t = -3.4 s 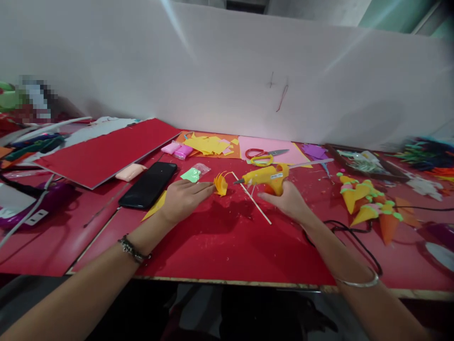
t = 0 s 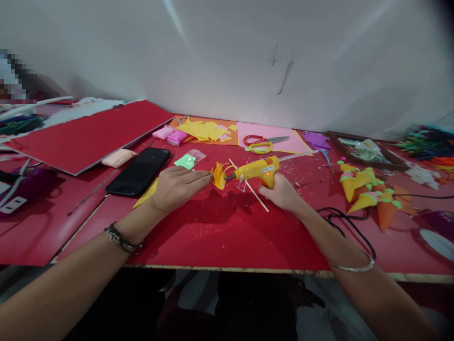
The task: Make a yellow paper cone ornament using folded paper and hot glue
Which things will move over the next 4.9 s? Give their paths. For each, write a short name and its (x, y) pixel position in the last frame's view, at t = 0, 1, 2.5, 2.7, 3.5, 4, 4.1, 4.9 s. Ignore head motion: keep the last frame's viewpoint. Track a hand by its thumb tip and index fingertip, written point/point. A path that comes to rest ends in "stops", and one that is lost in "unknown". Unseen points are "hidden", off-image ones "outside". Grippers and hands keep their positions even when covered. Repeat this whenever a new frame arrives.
yellow hot glue gun: (260, 170) (261, 169) (262, 168) (262, 168) (260, 170) (259, 170) (259, 170) (289, 155)
right hand: (260, 187)/(264, 185) (263, 185)/(267, 183) (262, 185)/(267, 185) (262, 184)/(267, 184) (261, 187)/(263, 185) (259, 188)/(261, 185) (260, 188)/(261, 185) (279, 168)/(283, 167)

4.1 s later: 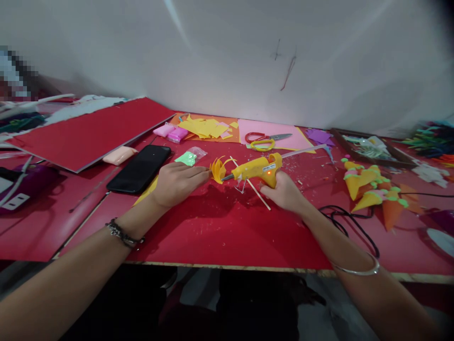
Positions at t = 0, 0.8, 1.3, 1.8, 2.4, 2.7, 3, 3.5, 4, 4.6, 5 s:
yellow hot glue gun: (260, 168) (292, 153) (295, 160) stops
curved yellow folded paper piece: (216, 169) (213, 166) (202, 156) (195, 153) (195, 155) (197, 155) (197, 155) (197, 155) (215, 187) stops
curved yellow folded paper piece: hidden (218, 173) (218, 173) (218, 173) (218, 170) (217, 169) (217, 168) (217, 167) (234, 178) (227, 190) (225, 188)
left hand: (206, 179)/(209, 177) (204, 178)/(207, 175) (195, 168)/(195, 167) (187, 165)/(189, 162) (186, 166)/(189, 163) (187, 166)/(190, 164) (188, 167)/(190, 163) (188, 167)/(190, 164) (207, 191)/(208, 191) (210, 197)/(211, 196) (209, 196)/(209, 195)
right hand: (262, 186)/(262, 183) (282, 165)/(285, 164) (291, 168)/(296, 166) (251, 184)/(256, 187) (219, 178)/(225, 171) (216, 179)/(222, 171) (218, 174)/(220, 167) (226, 169)/(224, 169) (240, 181)/(244, 181) (235, 195)/(237, 194) (233, 195)/(233, 192)

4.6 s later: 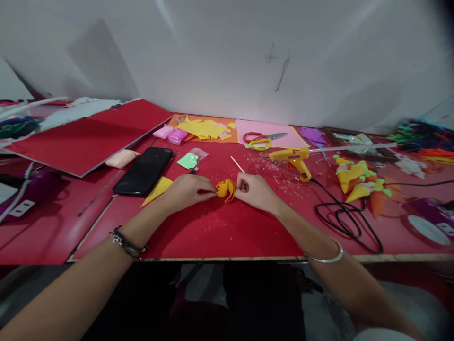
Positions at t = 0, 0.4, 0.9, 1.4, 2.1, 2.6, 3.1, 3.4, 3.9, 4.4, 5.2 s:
curved yellow folded paper piece: (222, 189) (220, 188) (220, 188) (221, 188) (221, 188) (221, 188) (222, 187) (223, 186) (224, 183) stops
left hand: (215, 195)/(215, 195) (214, 194)/(213, 193) (214, 195)/(214, 196) (213, 195)/(215, 194) (213, 195)/(213, 194) (213, 193)/(212, 193) (219, 192)/(213, 190) (218, 190)/(217, 188) (217, 188)/(216, 187) (218, 186)/(215, 183) (218, 190)/(215, 186)
right hand: (238, 192)/(240, 191) (236, 192)/(236, 190) (233, 190)/(230, 184) (237, 183)/(222, 172) (235, 187)/(220, 176) (234, 186)/(225, 175) (234, 192)/(235, 186) (234, 193)/(233, 187) (238, 186)/(233, 181) (235, 186)/(230, 182) (233, 187)/(229, 185)

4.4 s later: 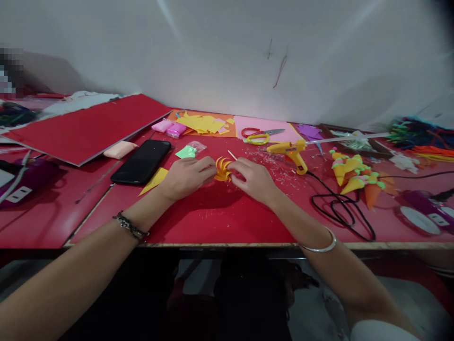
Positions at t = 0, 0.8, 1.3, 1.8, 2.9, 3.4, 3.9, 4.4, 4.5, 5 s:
curved yellow folded paper piece: (221, 169) (220, 171) (219, 178) (218, 177) (219, 180) stops
curved yellow folded paper piece: (226, 170) (225, 172) (224, 176) (224, 176) (224, 177) (224, 176) (223, 177) stops
left hand: (215, 175)/(213, 173) (216, 179)/(213, 176) (215, 176)/(214, 170) (215, 176)/(215, 171) (217, 178)/(215, 175) (217, 177)/(215, 175) (217, 179)/(210, 179) (216, 179)/(207, 183) stops
right hand: (232, 175)/(227, 171) (230, 175)/(227, 175) (231, 174)/(225, 175) (230, 176)/(226, 179) (229, 176)/(226, 180) (229, 176)/(226, 180) (228, 178)/(224, 179) (226, 179)/(219, 178) stops

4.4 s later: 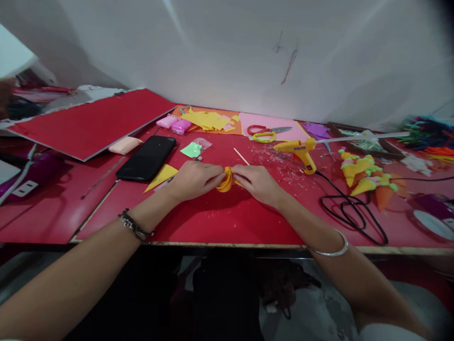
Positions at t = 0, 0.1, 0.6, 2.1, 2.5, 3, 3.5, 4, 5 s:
curved yellow folded paper piece: (224, 180) (224, 180) (224, 181) (221, 178) (219, 185) (217, 181) (215, 173) (218, 181) (213, 178)
curved yellow folded paper piece: (228, 178) (228, 178) (229, 179) (226, 175) (224, 185) (222, 182) (220, 174) (223, 181) (217, 178)
left hand: (223, 177)/(213, 181) (223, 177)/(213, 181) (223, 176)/(214, 180) (230, 195)/(236, 157) (230, 193)/(239, 169) (229, 186)/(222, 180) (229, 183)/(226, 170) (232, 197)/(235, 178) (229, 186)/(220, 181)
right hand: (233, 177)/(226, 176) (233, 177)/(226, 176) (233, 177)/(225, 175) (234, 177)/(236, 180) (230, 185)/(233, 188) (227, 192)/(224, 175) (231, 186)/(222, 158) (229, 189)/(219, 171) (234, 182)/(226, 169)

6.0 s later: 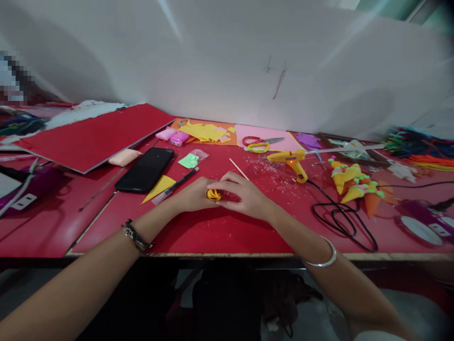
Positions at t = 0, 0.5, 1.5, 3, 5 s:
curved yellow folded paper piece: (212, 194) (213, 196) (215, 194) (218, 194) (174, 192)
curved yellow folded paper piece: (216, 196) (218, 196) (221, 196) (224, 196) (182, 189)
left hand: (224, 204)/(222, 199) (223, 206)/(229, 197) (219, 184)/(221, 182) (222, 184)/(221, 185) (166, 177)/(168, 179)
right hand: (220, 202)/(207, 189) (218, 205)/(212, 190) (224, 190)/(223, 184) (225, 191)/(224, 188) (231, 186)/(231, 188)

